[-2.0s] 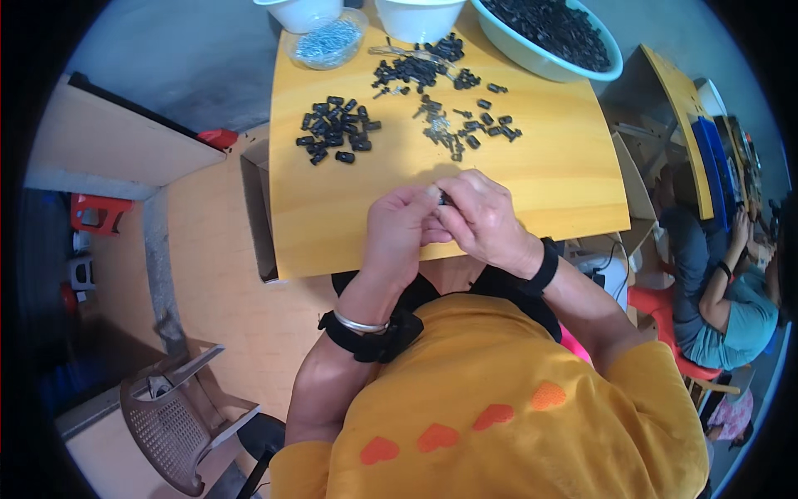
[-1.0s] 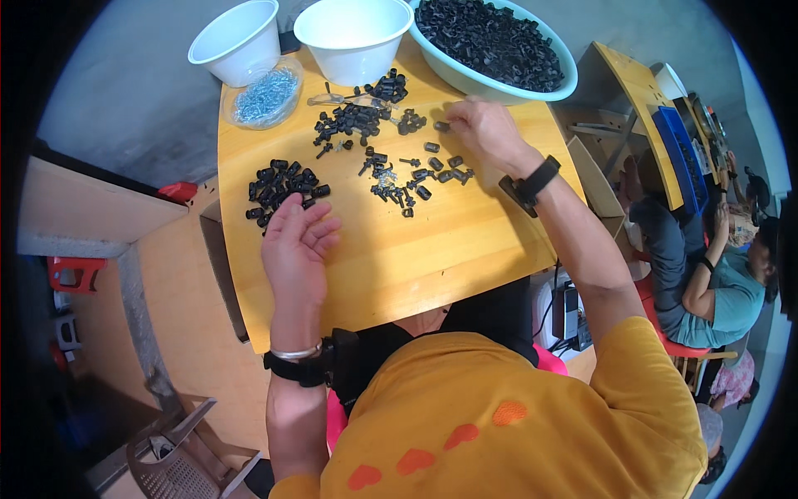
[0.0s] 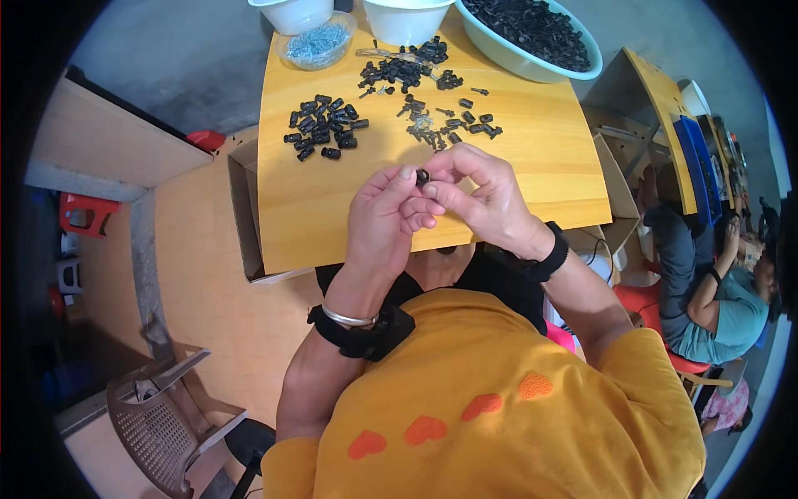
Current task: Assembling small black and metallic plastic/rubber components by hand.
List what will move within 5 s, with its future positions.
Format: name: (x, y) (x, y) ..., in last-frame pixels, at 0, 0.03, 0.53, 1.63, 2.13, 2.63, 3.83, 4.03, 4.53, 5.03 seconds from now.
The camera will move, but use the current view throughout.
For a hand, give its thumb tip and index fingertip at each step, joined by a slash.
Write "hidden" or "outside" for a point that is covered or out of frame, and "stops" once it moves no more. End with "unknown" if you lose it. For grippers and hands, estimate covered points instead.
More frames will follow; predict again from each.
black cylindrical plastic housing: (421, 177) (423, 179) (424, 182) (401, 163) (397, 160) (421, 175) (420, 188) (422, 185) (424, 181) (411, 160)
left hand: (409, 169)/(422, 174) (410, 171)/(422, 175) (419, 183)/(430, 181) (396, 162)/(406, 159) (391, 159)/(401, 155) (418, 179)/(425, 169) (419, 186)/(425, 186) (420, 184)/(426, 181) (414, 177)/(422, 177) (409, 160)/(413, 158)
right hand: (435, 184)/(433, 175) (435, 185)/(433, 176) (436, 185)/(440, 183) (448, 69)/(443, 70) (445, 78)/(448, 79) (439, 171)/(443, 160) (421, 179)/(424, 182) (429, 177)/(433, 183) (430, 194)/(435, 176) (473, 123)/(471, 118)

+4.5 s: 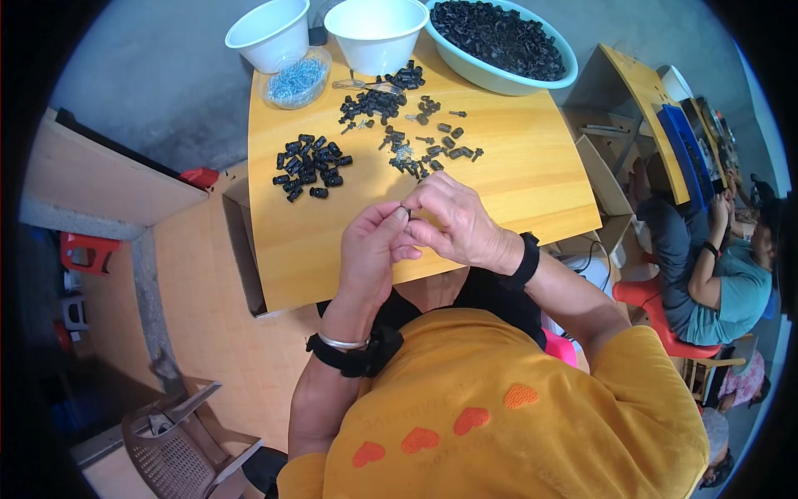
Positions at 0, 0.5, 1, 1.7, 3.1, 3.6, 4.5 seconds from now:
black cylindrical plastic housing: (408, 213) (395, 192) (400, 196) (396, 201) (402, 195) (401, 198) (401, 214)
left hand: (398, 210)/(406, 209) (393, 193)/(397, 190) (398, 197)/(403, 195) (390, 201)/(395, 198) (398, 200)/(404, 192) (396, 203)/(404, 199) (390, 208)/(402, 207)
right hand: (415, 226)/(417, 208) (452, 148)/(450, 143) (430, 104)/(432, 101) (415, 207)/(417, 205) (414, 190)/(406, 179) (414, 196)/(407, 189) (404, 228)/(404, 195)

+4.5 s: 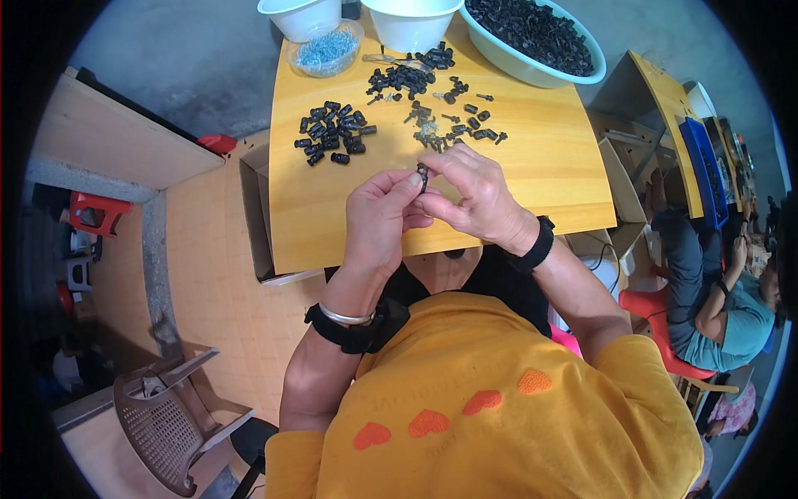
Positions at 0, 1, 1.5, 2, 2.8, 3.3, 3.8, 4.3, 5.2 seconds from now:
left hand: (412, 176)/(424, 177) (416, 180)/(426, 183) (413, 181)/(424, 183) (409, 168)/(420, 172) (328, 126)/(328, 126) (343, 138)/(342, 134) (371, 156)/(374, 148) stops
right hand: (425, 198)/(428, 165) (428, 195)/(430, 169) (428, 201)/(432, 177) (419, 195)/(424, 167) (451, 73)/(441, 50) (468, 97)/(455, 84) (475, 72)/(475, 72) (511, 89)/(508, 86) (501, 80)/(495, 63)

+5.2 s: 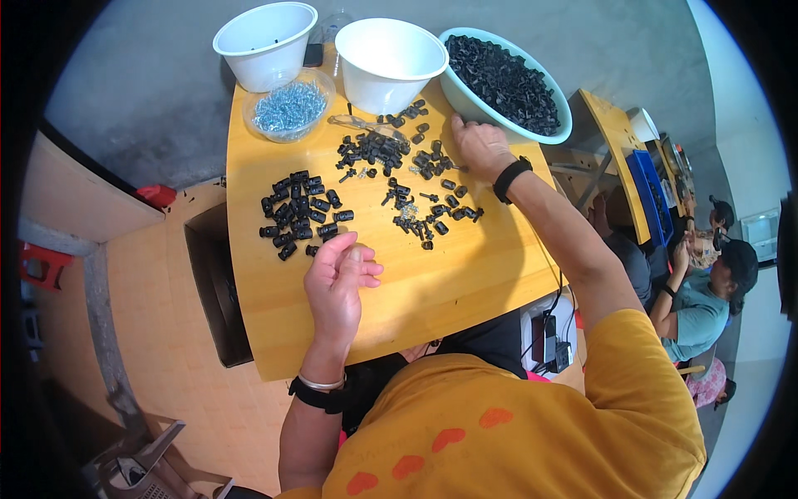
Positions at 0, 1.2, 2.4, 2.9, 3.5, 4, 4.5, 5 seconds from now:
black cylindrical plastic housing: hidden hidden (434, 278) (441, 280) (428, 280) (432, 281) (444, 287) (448, 295)
left hand: (355, 250)/(357, 235) (350, 247)/(349, 237) (426, 271)/(428, 267) (442, 287)/(439, 278) (423, 284)/(425, 261) (440, 289)/(438, 266) (446, 293)/(447, 284) (451, 304)/(452, 298)
right hand: (470, 141)/(464, 122) (477, 144)/(473, 141) (442, 287)/(439, 277) (449, 290)/(443, 283) (462, 288)/(452, 280) (448, 282)/(440, 276) (463, 279)/(457, 273) (459, 291)/(454, 287)

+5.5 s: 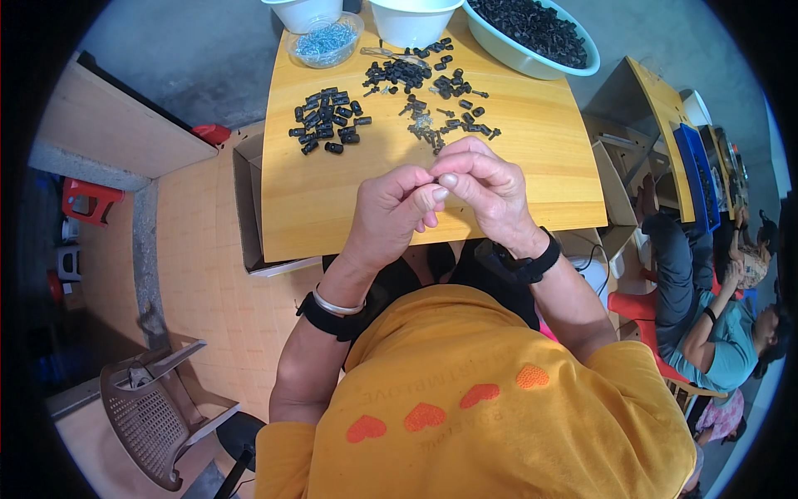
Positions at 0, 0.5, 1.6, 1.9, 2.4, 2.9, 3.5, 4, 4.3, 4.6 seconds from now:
black cylindrical plastic housing: hidden hidden (396, 158) (394, 152) (390, 142) (412, 157) (428, 157) (434, 166) stops
small black plunger pin: hidden hidden hidden hidden (408, 127) (423, 161) (433, 156) (443, 152) (437, 155) (432, 156)
left hand: (441, 191)/(444, 191) (434, 182)/(443, 182) (392, 161)/(399, 157) unknown
right hand: (445, 181)/(438, 177) (442, 198)/(439, 176) (422, 97)/(420, 97) (412, 98)/(417, 101) (412, 121)/(408, 128) (435, 157)/(430, 153) (443, 161)/(433, 159) (456, 157)/(449, 148) (449, 161)/(443, 151) (442, 160)/(438, 155)

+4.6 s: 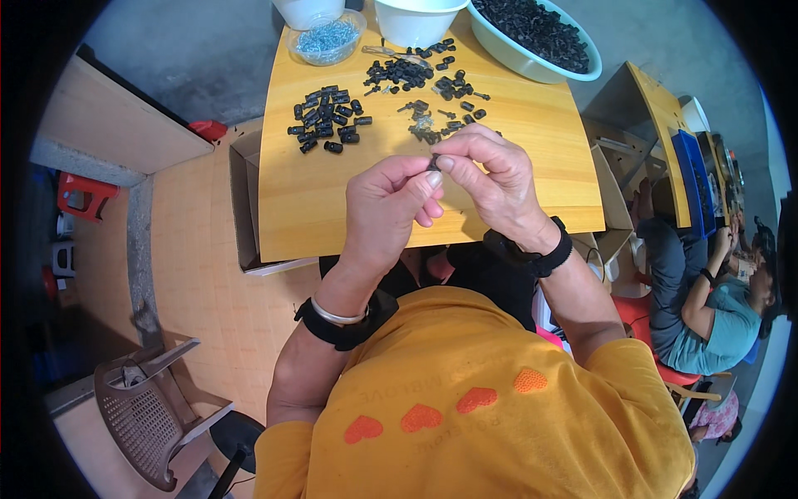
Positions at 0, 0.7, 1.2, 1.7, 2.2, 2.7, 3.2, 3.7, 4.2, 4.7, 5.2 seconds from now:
black cylindrical plastic housing: (433, 168) (429, 180) (431, 183) (432, 187) (429, 186) (430, 192) (432, 191) (430, 193) (419, 185) hidden hidden
small black plunger pin: (435, 157) (428, 166) (431, 168) (432, 171) (430, 173) (431, 179) (433, 181) hidden hidden hidden hidden
left hand: (433, 175)/(435, 167) (419, 172)/(430, 171) (423, 176)/(431, 175) (425, 177)/(435, 179) (424, 176)/(433, 178) (424, 183)/(433, 187) (427, 184)/(435, 190) (424, 182)/(431, 193) (412, 180)/(420, 183) (320, 121)/(325, 123) (371, 146)/(377, 146)
right hand: (445, 162)/(441, 157) (440, 167)/(436, 163) (443, 171)/(440, 166) (444, 172)/(438, 167) (433, 201)/(433, 170) (431, 206)/(434, 176) (430, 209)/(436, 179) (429, 208)/(431, 181) (421, 202)/(420, 171) (458, 187)/(460, 161) (504, 150)/(505, 153)

